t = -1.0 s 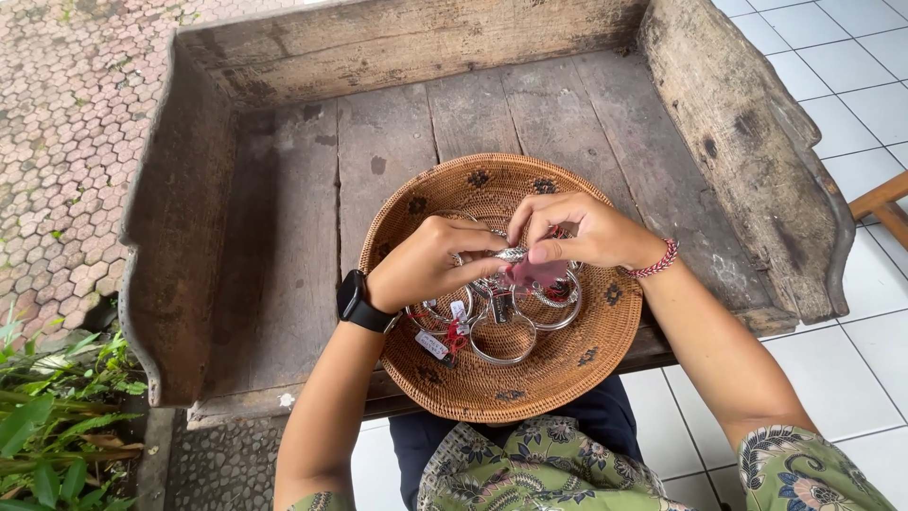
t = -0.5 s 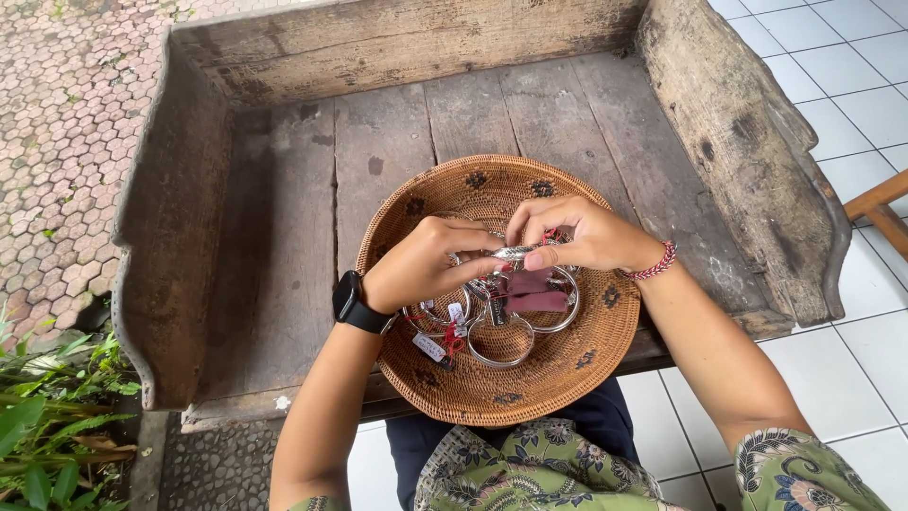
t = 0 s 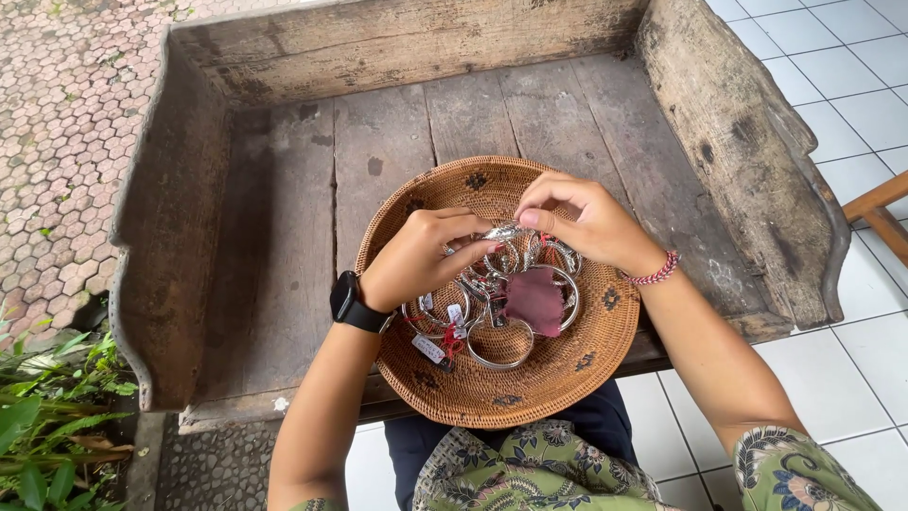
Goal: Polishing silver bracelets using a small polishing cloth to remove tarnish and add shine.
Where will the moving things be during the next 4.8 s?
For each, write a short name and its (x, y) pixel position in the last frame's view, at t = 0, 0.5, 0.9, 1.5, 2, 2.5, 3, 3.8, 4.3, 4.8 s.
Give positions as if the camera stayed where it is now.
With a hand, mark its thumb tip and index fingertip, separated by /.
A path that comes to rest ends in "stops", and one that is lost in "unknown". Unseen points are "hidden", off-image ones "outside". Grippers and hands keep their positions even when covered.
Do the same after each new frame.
engraved silver bracelet: (502, 233) (499, 223) (492, 240) (494, 234) (495, 249) (491, 238) (501, 237) (496, 251) (494, 244) (492, 235)
small maroon polishing cloth: (535, 299) (532, 300) (514, 251) (527, 244) (521, 253) (525, 245) (535, 238) (519, 251) (518, 233) (515, 235)
left hand: (494, 245)/(503, 231) (490, 234)/(494, 223) (493, 251)/(500, 244) (493, 248)/(497, 233) (494, 258)/(496, 258) (499, 259)/(492, 259) (493, 252)/(495, 258) (491, 263)/(493, 270) (488, 255)/(490, 266) (486, 248)/(488, 259)
right hand: (519, 215)/(517, 220) (523, 284)/(521, 276) (514, 243)/(515, 230) (530, 223)/(523, 234) (515, 228)/(529, 253) (520, 215)/(511, 206) (526, 228)/(515, 241) (513, 250)/(519, 258) (517, 241)/(498, 229) (518, 228)/(505, 217)

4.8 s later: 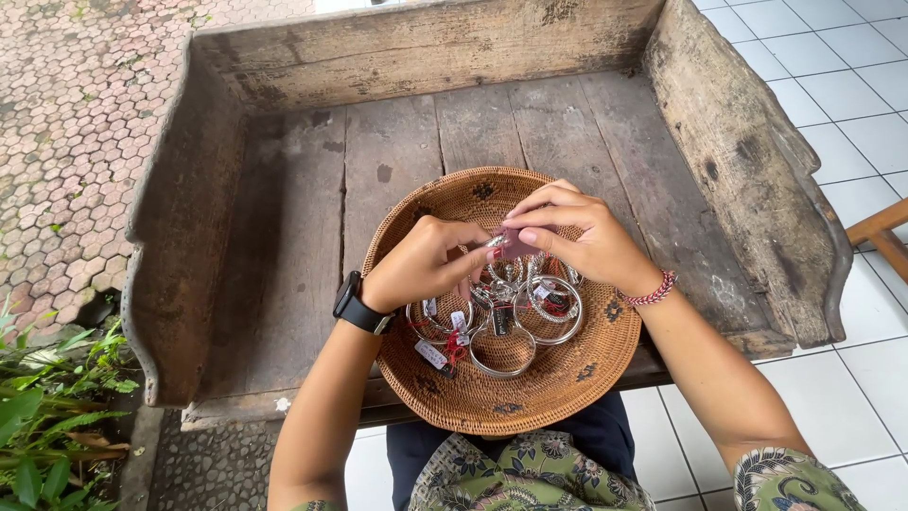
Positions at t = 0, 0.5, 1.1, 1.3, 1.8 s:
left hand: (490, 255)/(492, 266) (488, 255)/(499, 249) (490, 256)/(499, 254) (487, 258)/(499, 258) (497, 269)/(506, 266)
right hand: (522, 236)/(510, 226) (524, 233)/(515, 219) (513, 244)/(505, 231) (516, 244)/(508, 231) (520, 248)/(509, 259)

